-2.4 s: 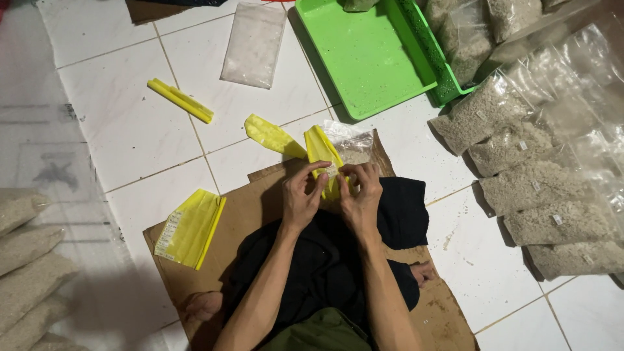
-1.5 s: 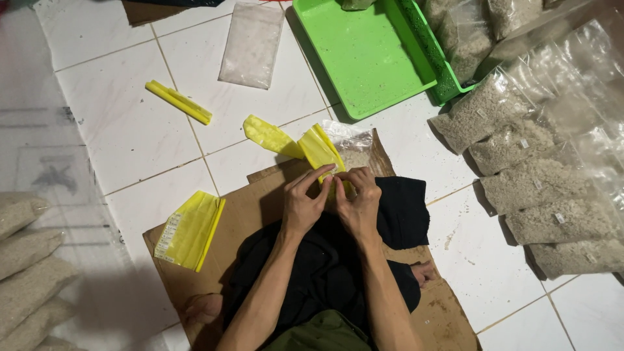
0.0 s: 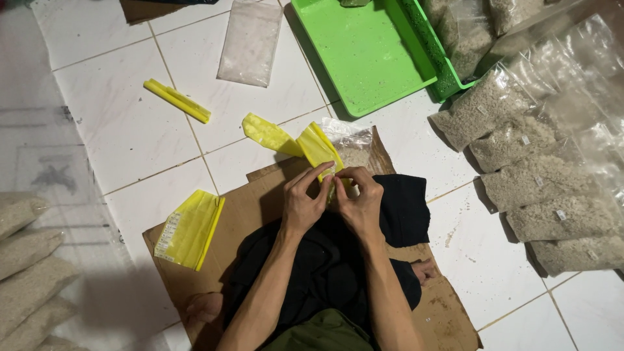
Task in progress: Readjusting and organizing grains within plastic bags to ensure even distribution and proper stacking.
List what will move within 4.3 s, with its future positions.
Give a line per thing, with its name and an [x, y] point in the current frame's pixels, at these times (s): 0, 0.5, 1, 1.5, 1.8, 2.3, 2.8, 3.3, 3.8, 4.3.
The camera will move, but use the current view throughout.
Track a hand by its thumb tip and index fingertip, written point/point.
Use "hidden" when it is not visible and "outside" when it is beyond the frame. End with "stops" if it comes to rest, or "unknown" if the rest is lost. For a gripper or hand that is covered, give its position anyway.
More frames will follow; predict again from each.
yellow label sheet: [320, 152] [319, 151] [322, 151] [320, 153] [291, 149] [279, 157] [278, 158] [281, 173] stops
left hand: [329, 176]/[335, 163] [331, 177]/[336, 164] [326, 175]/[334, 164] [328, 176]/[329, 163] [298, 170]/[300, 158] [290, 180]/[288, 167] [299, 172]/[295, 161] [350, 170]/[338, 174] [346, 169]/[344, 173] [345, 167]/[344, 171]
right hand: [335, 178]/[335, 178] [337, 178]/[336, 178] [343, 177]/[340, 177] [345, 177]/[345, 176] [355, 174]/[356, 174] [356, 168]/[355, 169] [352, 165]/[353, 169] [358, 166]/[374, 158] [363, 163]/[373, 157] [356, 163]/[372, 157]

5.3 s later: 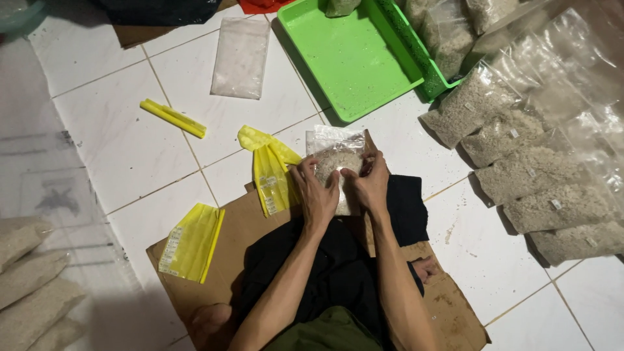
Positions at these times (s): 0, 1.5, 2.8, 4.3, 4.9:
yellow backing paper scrap: [265, 142] [274, 143] [268, 125] [334, 159] [337, 172]
rolled yellow paper strip: [173, 118] [173, 118] [257, 132] [297, 160] [309, 172]
left hand: [337, 174]/[319, 163] [257, 135]/[250, 134] [268, 137]/[267, 118] [305, 167]/[302, 151] [319, 178]/[311, 162]
right hand: [339, 170]/[362, 157] [349, 163]/[362, 156] [284, 168]/[300, 128] [334, 172]/[352, 120] [322, 173]/[319, 147]

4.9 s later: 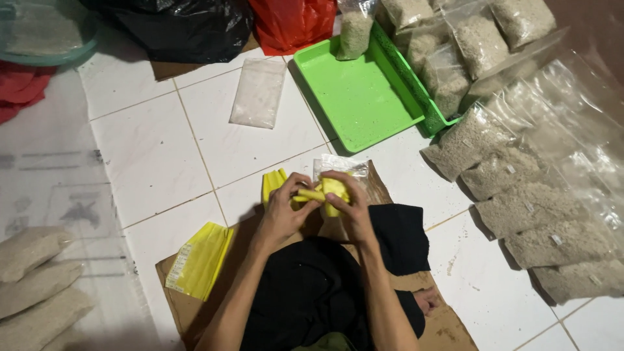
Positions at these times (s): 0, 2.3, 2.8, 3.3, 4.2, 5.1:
yellow backing paper scrap: [332, 192] outside outside outside hidden outside
clear zip bag of grains: [339, 200] [339, 200] [339, 200] [339, 200] [339, 194] [376, 197]
right hand: [322, 198]/[320, 175] outside outside outside [359, 206]/[369, 188] [387, 201]/[408, 192]

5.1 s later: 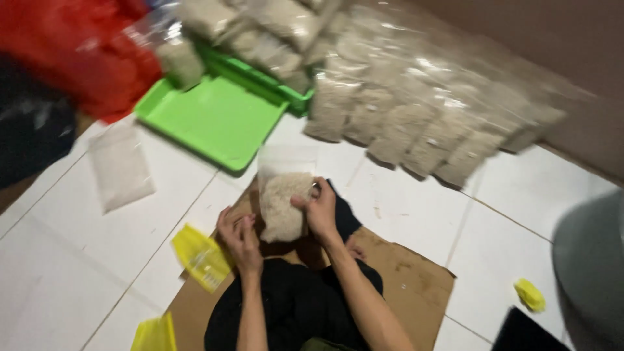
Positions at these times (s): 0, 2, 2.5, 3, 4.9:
clear zip bag of grains: [287, 198] [522, 141] stops
partly filled zip bag of grains: [175, 56] [175, 56] [175, 56] [175, 56] [228, 104]
right hand: [289, 199]/[303, 181] [552, 134]/[568, 131] [558, 154]/[566, 158] [492, 156]/[501, 143] [190, 118]/[215, 82]

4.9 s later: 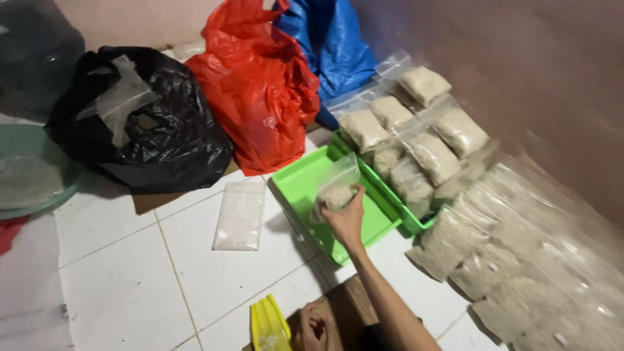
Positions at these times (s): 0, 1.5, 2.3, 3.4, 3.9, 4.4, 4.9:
partly filled zip bag of grains: [336, 192] [354, 342] [351, 343] [353, 346] outside outside outside
left hand: [305, 311]/[316, 306] [338, 325]/[330, 320] [340, 335]/[321, 316] [344, 341]/[325, 319] [338, 338]/[335, 334] outside/[328, 349] outside/[330, 344]
right hand: [318, 207]/[351, 184] [355, 350]/[370, 325] [373, 317]/[396, 309] [377, 320]/[405, 312] [370, 333]/[377, 335] [361, 347]/[366, 342] [355, 346]/[361, 348]

